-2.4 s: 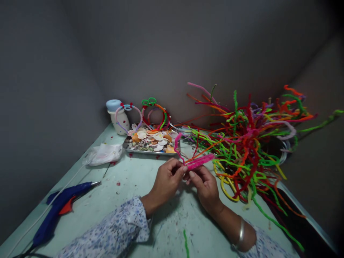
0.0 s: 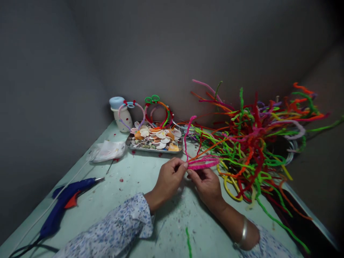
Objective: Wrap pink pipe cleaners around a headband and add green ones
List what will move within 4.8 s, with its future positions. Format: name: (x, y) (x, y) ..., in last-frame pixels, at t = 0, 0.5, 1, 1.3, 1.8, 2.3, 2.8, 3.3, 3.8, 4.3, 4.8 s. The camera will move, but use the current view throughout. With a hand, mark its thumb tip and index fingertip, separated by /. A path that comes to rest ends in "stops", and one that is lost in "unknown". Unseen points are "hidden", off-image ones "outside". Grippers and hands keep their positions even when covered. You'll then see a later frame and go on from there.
pink-wrapped headband: (203, 163) (201, 162) (195, 157) (197, 158) (196, 157) (195, 156) (195, 154) (195, 155) (195, 154) (194, 156) (194, 157)
pink pipe cleaner: (186, 136) (187, 133) (217, 148) (220, 143) (218, 147) (220, 154) (220, 159) (216, 153) (197, 152) stops
left hand: (187, 164)/(186, 172) (184, 161)/(185, 168) (186, 162)/(186, 165) (181, 158)/(183, 153) (190, 164)/(188, 167) (188, 164)/(186, 169) (188, 164)/(186, 166) (185, 164)/(182, 170) (181, 167)/(179, 172) (183, 163)/(180, 169) (183, 166)/(188, 162)
right hand: (189, 170)/(188, 170) (192, 169)/(191, 170) (193, 168)/(191, 163) (196, 167)/(194, 163) (194, 167)/(192, 164) (193, 170)/(190, 167) (193, 169)/(189, 166) (192, 171)/(188, 168) (190, 174)/(186, 171) (190, 172)/(185, 165) (193, 169)/(190, 167)

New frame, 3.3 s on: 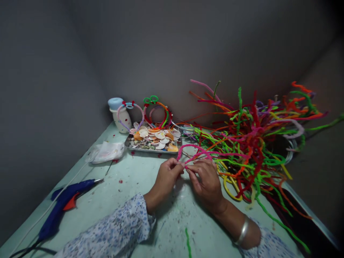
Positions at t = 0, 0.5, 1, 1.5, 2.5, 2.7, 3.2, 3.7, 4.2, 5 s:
pink pipe cleaner: (215, 153) (196, 152) (196, 152) (197, 153) (196, 156) (194, 158) (189, 166) (188, 167) (188, 167) (186, 179)
left hand: (184, 165)/(181, 170) (180, 167)/(178, 173) (182, 164)/(179, 170) (182, 166)/(187, 162) (184, 164)/(189, 164) (185, 164)/(189, 163) (184, 164)/(188, 164) (185, 164)/(188, 166) (185, 164)/(189, 165) (186, 164)/(185, 173)

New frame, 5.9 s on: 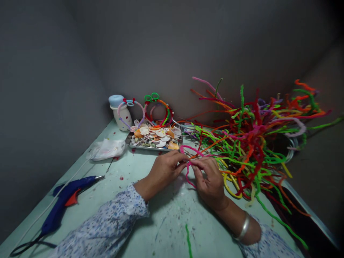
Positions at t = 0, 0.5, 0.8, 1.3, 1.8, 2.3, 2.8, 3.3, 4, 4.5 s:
pink pipe cleaner: (188, 178) (191, 195) (191, 203) (207, 197) (208, 187) (209, 149) (206, 142) (202, 139) (209, 139) (198, 134)
left hand: (186, 165)/(190, 161) (189, 165)/(190, 161) (188, 165)/(190, 162) (190, 165)/(190, 165) (189, 164)/(190, 165) (187, 163)/(187, 167) (186, 163)/(183, 168) (185, 163)/(182, 168) (186, 163)/(190, 161) (187, 162)/(190, 159)

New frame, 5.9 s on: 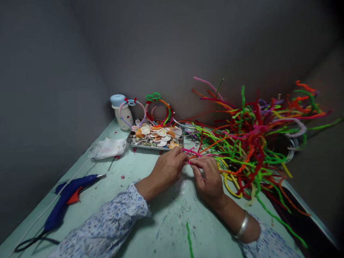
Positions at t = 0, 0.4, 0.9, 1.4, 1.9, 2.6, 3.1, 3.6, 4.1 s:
pink-wrapped headband: (196, 156) (196, 155) (196, 153) (195, 153) (195, 153) (199, 151) (197, 152) (201, 148) (200, 150)
pink pipe cleaner: (192, 152) (190, 155) (190, 151) (190, 161) (189, 162) (193, 159) (192, 163) (191, 168) (191, 169)

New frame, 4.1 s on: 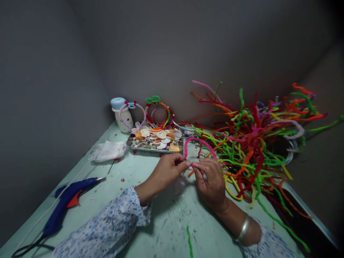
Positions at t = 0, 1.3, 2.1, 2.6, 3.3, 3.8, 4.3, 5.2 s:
pink-wrapped headband: (200, 152) (202, 148) (198, 159) (198, 158) (194, 155) (198, 153) stops
pink pipe cleaner: (191, 171) (184, 171) (182, 185) (186, 187) (179, 184) (175, 184) (168, 187) (176, 189)
left hand: (191, 162)/(186, 169) (187, 155)/(187, 158) (189, 160)/(186, 167) (188, 160)/(186, 169) (187, 159)/(190, 161) (190, 159)/(186, 168) (188, 160)/(184, 170) (188, 162)/(190, 161)
right hand: (197, 169)/(193, 165) (201, 158)/(193, 157) (193, 163)/(191, 161) (193, 164)/(190, 165) (198, 163)/(192, 156) (193, 169)/(189, 164) (193, 170)/(188, 164) (196, 167)/(191, 163)

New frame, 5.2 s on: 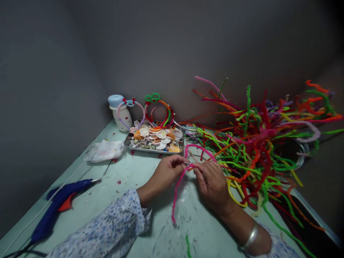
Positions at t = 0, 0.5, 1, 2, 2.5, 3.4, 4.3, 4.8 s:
pink pipe cleaner: (175, 195) (177, 197) (183, 206) (197, 207) (205, 213) (208, 211) (206, 175) (204, 159)
left hand: (188, 166)/(190, 163) (191, 167)/(191, 164) (190, 169)/(191, 167) (191, 170)/(193, 167) (192, 170)/(193, 168) (193, 171)/(192, 168) (191, 169)/(191, 172) (193, 170)/(190, 171)

